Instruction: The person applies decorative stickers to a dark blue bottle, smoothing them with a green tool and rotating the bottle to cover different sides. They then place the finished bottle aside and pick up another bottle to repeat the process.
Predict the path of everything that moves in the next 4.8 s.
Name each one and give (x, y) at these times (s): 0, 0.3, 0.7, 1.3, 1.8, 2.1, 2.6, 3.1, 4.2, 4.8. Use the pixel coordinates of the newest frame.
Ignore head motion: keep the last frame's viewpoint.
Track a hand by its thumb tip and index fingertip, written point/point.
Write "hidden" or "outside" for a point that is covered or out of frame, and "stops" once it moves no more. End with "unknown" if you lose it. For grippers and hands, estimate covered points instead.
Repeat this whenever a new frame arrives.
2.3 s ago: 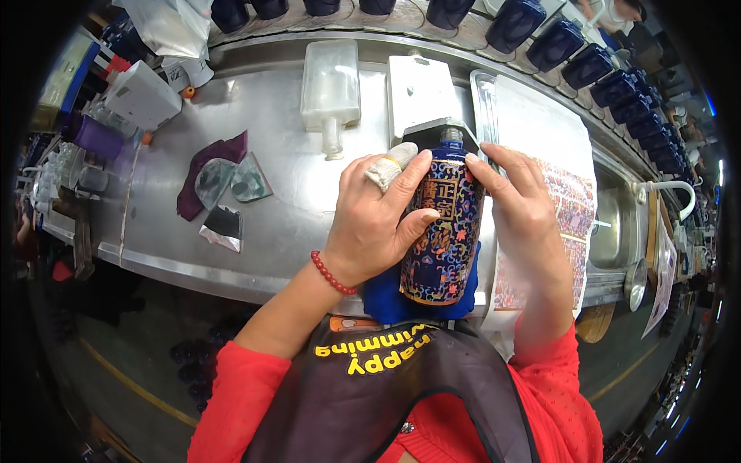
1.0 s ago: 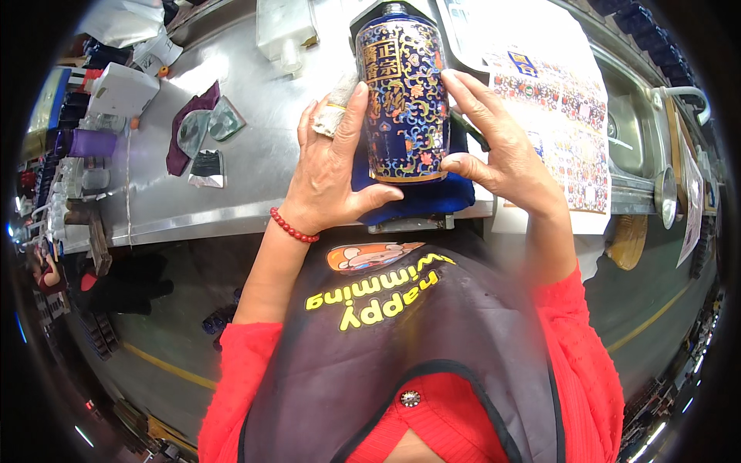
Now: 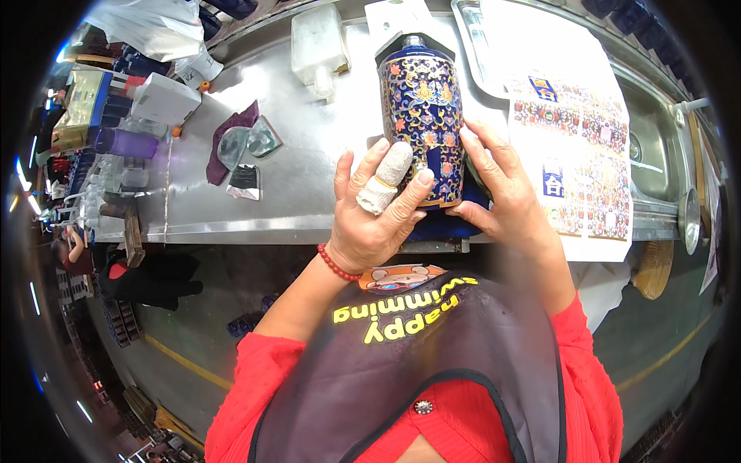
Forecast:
green scraper tool: hidden hidden hidden (493, 196) (482, 207) (475, 205) (483, 191) (478, 176) (478, 173) (474, 178)
left hand: (420, 209)/(430, 175) (414, 217)/(434, 194) (417, 227)/(435, 206) (431, 216)/(413, 186) (430, 219)/(423, 194) (431, 206)/(416, 188) (390, 189)/(385, 187) (379, 179)/(372, 180) (421, 203)/(404, 166) (415, 174)/(404, 161)
right hand: (455, 209)/(463, 131) (458, 206)/(463, 134) (458, 206)/(462, 133) (493, 194)/(490, 165) (479, 205)/(475, 185) (476, 204)/(470, 183) (481, 194)/(479, 168) (476, 170)/(479, 148) (477, 167)/(481, 143) (473, 172)/(475, 148)

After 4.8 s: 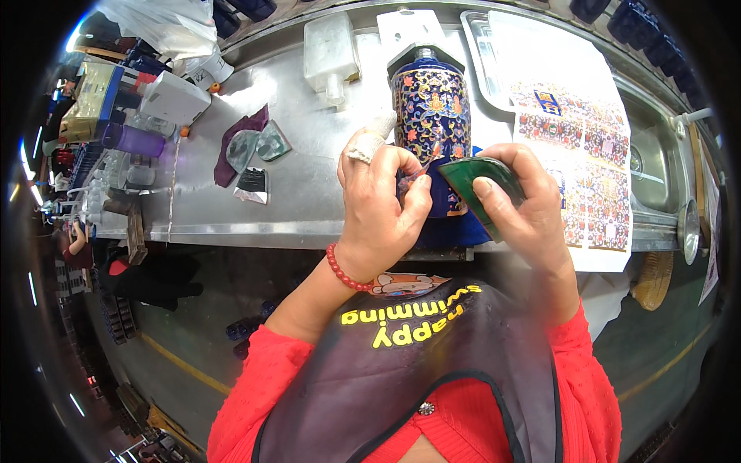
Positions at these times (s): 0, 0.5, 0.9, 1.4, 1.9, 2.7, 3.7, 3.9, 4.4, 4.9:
green scraper tool: (480, 189) (480, 189) (477, 187) (468, 194) (507, 185) (507, 181) (484, 165) stops
left hand: (424, 183)/(413, 170) (427, 177)/(408, 170) (422, 171)/(411, 167) (415, 177)/(418, 172) (441, 229)/(432, 180) (448, 207)/(439, 148) (420, 151)/(444, 134) (411, 155)/(436, 141) (413, 154)/(435, 142) (411, 149)/(430, 139)
right hand: (480, 183)/(482, 159) (478, 182)/(481, 157) (474, 181)/(476, 158) (466, 192)/(464, 166) (506, 175)/(507, 151) (508, 170)/(511, 153) (483, 152)/(483, 137) stops

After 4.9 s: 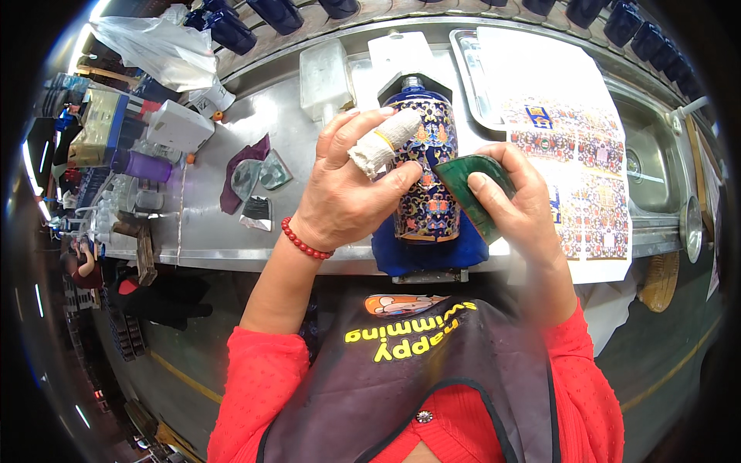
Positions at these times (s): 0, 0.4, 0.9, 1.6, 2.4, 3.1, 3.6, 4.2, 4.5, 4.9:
green scraper tool: (474, 190) (474, 191) (480, 186) (467, 170) (459, 166) (464, 179) (468, 179) (472, 178) (474, 179) (480, 180)
left hand: (401, 178)/(418, 168) (399, 178)/(415, 166) (429, 165)/(410, 147) (409, 162)/(403, 149) (420, 169)/(403, 151) (414, 173)/(402, 153) (408, 162)/(405, 152) (412, 163)/(412, 151) (414, 164)/(409, 147) (421, 158)/(414, 146)
right hand: (472, 178)/(473, 161) (474, 180)/(475, 163) (481, 172)/(482, 159) (470, 158)/(470, 144) (459, 153)/(458, 136) (463, 167)/(460, 149) (468, 166)/(465, 149) (472, 168)/(471, 150) (476, 168)/(472, 150) (481, 166)/(479, 151)

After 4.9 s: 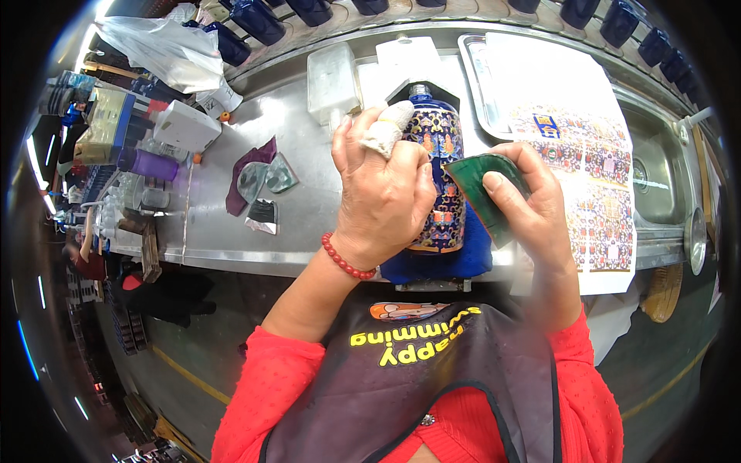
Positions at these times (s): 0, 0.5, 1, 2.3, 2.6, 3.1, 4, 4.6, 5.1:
left hand: (427, 168)/(420, 155) (437, 212)/(425, 165) (449, 219)/(431, 163) (445, 227)/(431, 169) (443, 225)/(429, 170) (445, 224)/(430, 167) (440, 237)/(420, 174) (436, 269)/(428, 216) (430, 275)/(431, 234)
right hand: (487, 178)/(486, 162) (487, 181)/(487, 167) (477, 178)/(473, 162) (495, 175)/(495, 161) (495, 174)/(494, 157) (492, 178)/(491, 156) (497, 181)/(493, 151) (493, 208)/(477, 168) (497, 217)/(485, 179)

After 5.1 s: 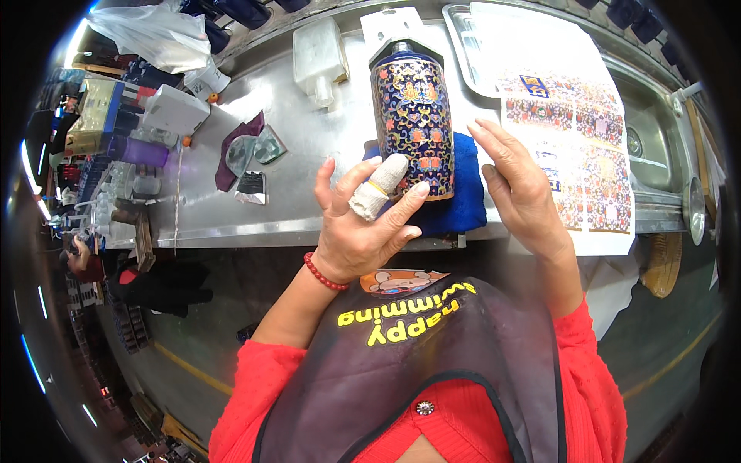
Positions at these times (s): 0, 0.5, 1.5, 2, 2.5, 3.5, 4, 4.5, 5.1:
green scraper tool: hidden hidden (445, 177) (476, 156) (469, 155) (468, 156) (467, 154) stops
left hand: (421, 230)/(420, 188) (404, 242)/(412, 212) (411, 205)/(391, 145) (413, 160)/(409, 142) (419, 157)/(409, 139) (407, 147)/(408, 138) (405, 152)/(409, 139) (398, 160)/(414, 138) (393, 164)/(404, 148)
right hand: (488, 169)/(472, 128) (483, 173)/(466, 129) (457, 183)/(444, 164) (474, 148)/(471, 136) (467, 146)/(462, 133) (463, 150)/(461, 136) (463, 151)/(460, 131) (461, 140)/(459, 126) (462, 142)/(461, 126)

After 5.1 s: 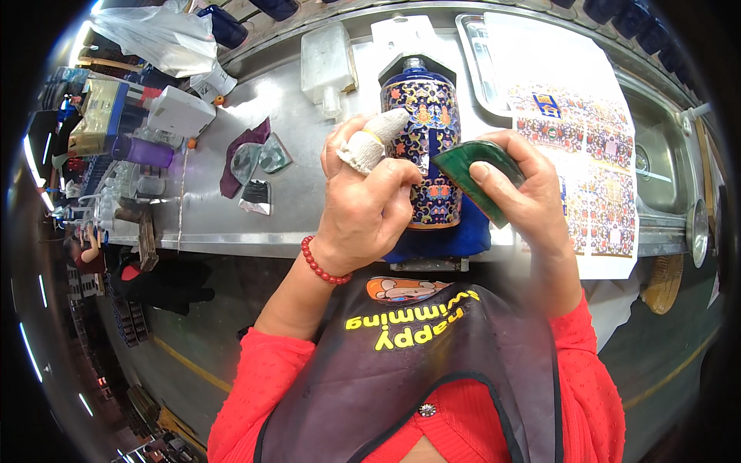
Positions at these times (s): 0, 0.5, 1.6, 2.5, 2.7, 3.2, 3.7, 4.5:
green scraper tool: (477, 175) (470, 182) (502, 185) (490, 155) (491, 131) hidden hidden (455, 108)
left hand: (400, 187)/(412, 172) (403, 203)/(416, 166) (442, 235)/(437, 184) (435, 147)/(418, 80) (430, 144)/(416, 85) (438, 147)/(421, 90) (440, 148)/(424, 91) (420, 230)/(372, 146)
right hand: (472, 169)/(471, 151) (467, 179)/(465, 157) (498, 178)/(496, 163) (488, 152)/(485, 132) (489, 130)/(486, 105) (478, 140)/(449, 91) (477, 137)/(447, 90) (457, 123)/(455, 90)

